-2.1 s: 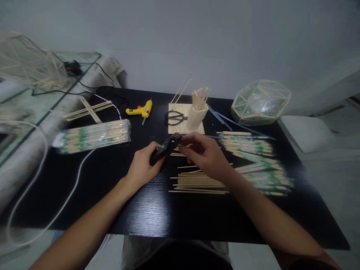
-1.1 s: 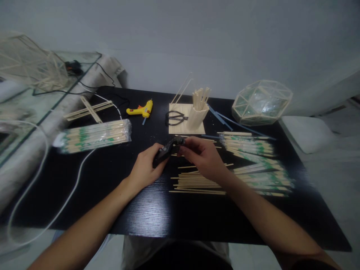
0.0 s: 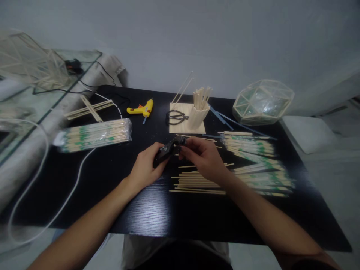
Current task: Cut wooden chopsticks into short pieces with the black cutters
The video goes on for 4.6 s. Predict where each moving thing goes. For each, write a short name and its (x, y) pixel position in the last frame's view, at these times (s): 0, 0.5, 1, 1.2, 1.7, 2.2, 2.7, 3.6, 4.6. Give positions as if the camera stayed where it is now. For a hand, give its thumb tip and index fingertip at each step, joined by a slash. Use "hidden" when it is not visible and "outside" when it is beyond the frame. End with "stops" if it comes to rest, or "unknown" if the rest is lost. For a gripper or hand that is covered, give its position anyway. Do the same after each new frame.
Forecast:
left hand: (166, 156)/(167, 152) (167, 156)/(167, 153) (167, 156)/(167, 153) (167, 157)/(167, 153) (166, 157)/(166, 155) (166, 157)/(164, 157) (166, 157)/(164, 157) (165, 157)/(165, 156) (164, 159)/(162, 161)

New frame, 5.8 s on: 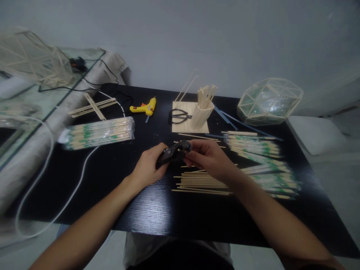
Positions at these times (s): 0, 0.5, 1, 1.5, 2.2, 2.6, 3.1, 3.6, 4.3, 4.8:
right hand: (182, 151)/(188, 162) (181, 149)/(188, 160) (179, 148)/(181, 149) (182, 150)/(184, 155) (181, 149)/(187, 161) (182, 148)/(187, 159) (181, 147)/(186, 159) (182, 149)/(187, 163) (182, 146)/(189, 161) (183, 146)/(189, 160)

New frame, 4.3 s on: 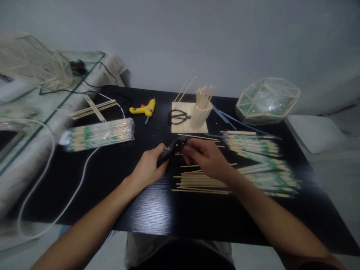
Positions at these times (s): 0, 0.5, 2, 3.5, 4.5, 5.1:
black cutters: (171, 149) (171, 149) (161, 141) (133, 126) (136, 128) (134, 133)
long wooden chopstick: (183, 149) (184, 147) (184, 141) (164, 144) stops
left hand: (167, 158)/(163, 161) (166, 158)/(163, 161) (169, 149)/(168, 152) (153, 135)/(149, 140) (154, 138)/(150, 142) (154, 139)/(151, 143)
right hand: (181, 146)/(188, 161) (182, 146)/(188, 160) (187, 142)/(180, 136) (190, 155)/(192, 156) (192, 154)/(191, 155) (187, 151)/(181, 152)

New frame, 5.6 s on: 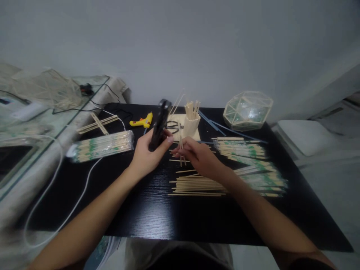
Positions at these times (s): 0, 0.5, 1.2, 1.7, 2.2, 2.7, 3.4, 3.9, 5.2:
black cutters: (160, 124) (176, 137) (163, 135) (157, 132) (157, 134) (162, 141) (156, 141) (161, 149) (161, 149)
long wooden chopstick: (180, 146) (176, 156) stops
wooden chopstick: (183, 150) (178, 157) (177, 155) (176, 155) (176, 156) stops
left hand: (173, 138)/(171, 138) (177, 147)/(176, 146) (177, 149)/(175, 147) (176, 150)/(174, 149) (176, 151)/(173, 150) (176, 151)/(173, 149) (151, 149)/(155, 139) (146, 154)/(154, 138) (141, 152)/(149, 146)
right hand: (179, 149)/(180, 153) (174, 156)/(176, 159) (174, 158)/(173, 163) (173, 160)/(168, 162) (173, 160)/(171, 164) (172, 155)/(177, 161) (171, 155)/(171, 157) (175, 153)/(173, 157) (172, 156)/(175, 160)

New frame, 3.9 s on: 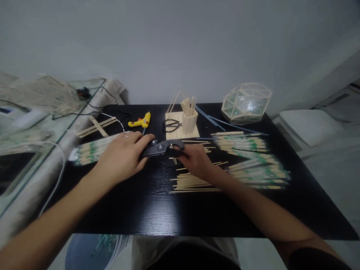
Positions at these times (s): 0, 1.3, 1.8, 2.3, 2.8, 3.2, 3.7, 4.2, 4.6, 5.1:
black cutters: (160, 148) (160, 147) (160, 147) (160, 148) (160, 147) (146, 134) (146, 128) (164, 142) (166, 150) (167, 151)
long wooden chopstick: (173, 153) (173, 153) (173, 154) (173, 154) (173, 153) (165, 138) (183, 139) (195, 156) (180, 152) (178, 150)
wooden chopstick: (175, 156) (175, 156) (175, 157) (175, 157) (175, 156) (178, 150) (182, 159) (181, 163) (179, 159) (179, 159)
left hand: (144, 153)/(152, 138) (140, 152)/(147, 146) (141, 153)/(147, 145) (143, 153)/(146, 145) (139, 153)/(145, 146) (138, 143)/(141, 135) (152, 134)/(156, 142) (161, 150)/(165, 154) (166, 156)/(166, 155) (166, 158)/(164, 156)
right hand: (173, 151)/(172, 155) (171, 154)/(174, 158) (170, 157)/(173, 159) (170, 157)/(172, 158) (170, 157)/(174, 159) (176, 153)/(177, 155) (180, 161)/(179, 164) (180, 161)/(179, 163) (176, 144)/(178, 154) (177, 149)/(174, 153)

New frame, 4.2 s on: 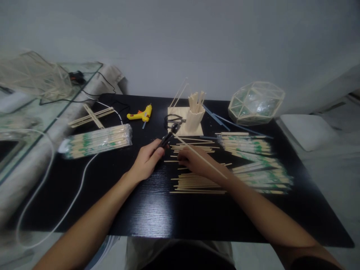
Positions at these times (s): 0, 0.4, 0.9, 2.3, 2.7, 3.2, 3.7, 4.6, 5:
black cutters: (166, 139) (169, 147) (169, 149) (168, 151) (169, 149) (172, 154) (172, 153) (174, 151) (175, 148)
long wooden chopstick: (200, 156) (186, 151) (183, 149) (181, 151) (181, 149) (203, 181) (204, 184) (206, 175) (251, 137)
left hand: (164, 147)/(167, 152) (168, 154)/(168, 152) (169, 156)/(166, 154) (168, 159)/(166, 155) (168, 156)/(162, 159) (172, 158)/(168, 168) (172, 157)/(168, 169) (172, 154)/(165, 167) (173, 154)/(164, 165)
right hand: (181, 159)/(180, 162) (182, 143)/(183, 154) (182, 148)/(178, 152) (178, 152)/(186, 165) (177, 148)/(185, 161) (185, 162)/(178, 146) (184, 162)/(176, 145) (189, 154)/(182, 134) (246, 119)/(251, 110)

